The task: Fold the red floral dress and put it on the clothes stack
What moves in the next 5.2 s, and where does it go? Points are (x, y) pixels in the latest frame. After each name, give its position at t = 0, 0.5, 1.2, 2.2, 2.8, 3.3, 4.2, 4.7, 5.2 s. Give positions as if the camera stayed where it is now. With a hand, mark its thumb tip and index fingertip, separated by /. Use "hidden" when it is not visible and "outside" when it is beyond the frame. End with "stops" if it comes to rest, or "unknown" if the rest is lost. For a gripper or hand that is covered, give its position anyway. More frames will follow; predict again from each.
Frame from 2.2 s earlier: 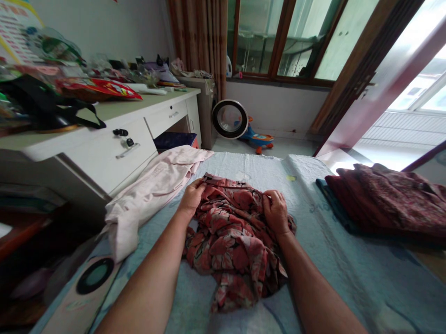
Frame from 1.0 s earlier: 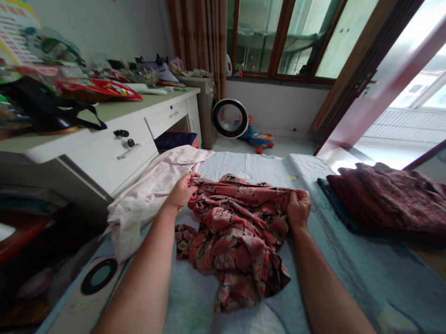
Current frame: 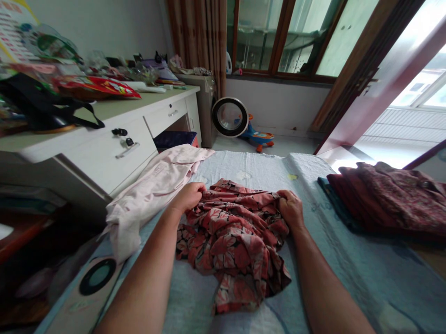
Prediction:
red floral dress: (236, 238) (236, 238) (237, 240) (237, 240) (237, 238) (237, 240) (239, 231) (243, 218) (244, 209)
left hand: (201, 198)/(207, 197) (214, 199)/(213, 201) (210, 195)/(213, 198) (223, 190)/(226, 187) (224, 183)/(227, 181) (223, 195)/(227, 194) (215, 174)/(222, 173) (222, 155)/(224, 151) (224, 162)/(227, 150)
right hand: (282, 198)/(276, 196) (274, 196)/(274, 199) (277, 195)/(274, 195) (271, 194)/(269, 191) (276, 193)/(271, 189) (273, 193)/(270, 191) (287, 182)/(283, 183) (277, 155)/(275, 155) (266, 161)/(267, 151)

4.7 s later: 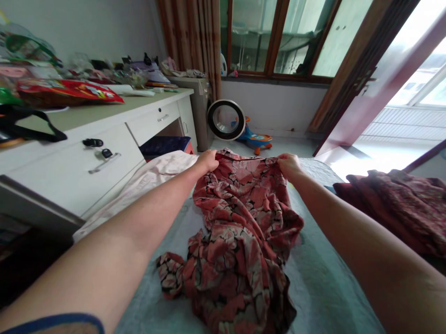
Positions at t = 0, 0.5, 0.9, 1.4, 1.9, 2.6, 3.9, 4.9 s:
red floral dress: (240, 237) (242, 225) (240, 221) (242, 218) (244, 215) (244, 216) (242, 211) (236, 209)
left hand: (216, 164)/(219, 159) (218, 172)/(222, 158) (225, 206)/(238, 201) (201, 188)/(206, 186) (217, 221)/(223, 207) (213, 234)/(228, 232) (251, 274)/(256, 237) (261, 276)/(265, 258)
right hand: (277, 163)/(274, 162) (265, 168)/(266, 157) (280, 203)/(282, 200) (294, 205)/(293, 197) (285, 241)/(278, 234) (256, 261)/(256, 239) (274, 246)/(276, 224) (315, 198)/(310, 194)

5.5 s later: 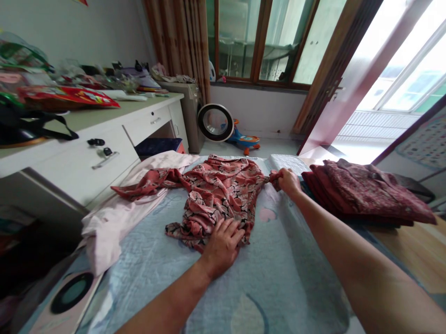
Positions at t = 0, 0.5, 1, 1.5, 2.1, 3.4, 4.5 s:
left hand: (240, 243)/(247, 231) (243, 249)/(251, 237) (205, 226)/(206, 209) (197, 224)/(200, 221) (192, 226)/(191, 217) (189, 226)/(188, 220) (207, 234)/(207, 227)
right hand: (280, 178)/(276, 177) (279, 190)/(276, 181) (247, 247)/(245, 240) (264, 210)/(266, 212) (255, 219)/(257, 209) (260, 219)/(264, 207) (251, 221)/(251, 213)

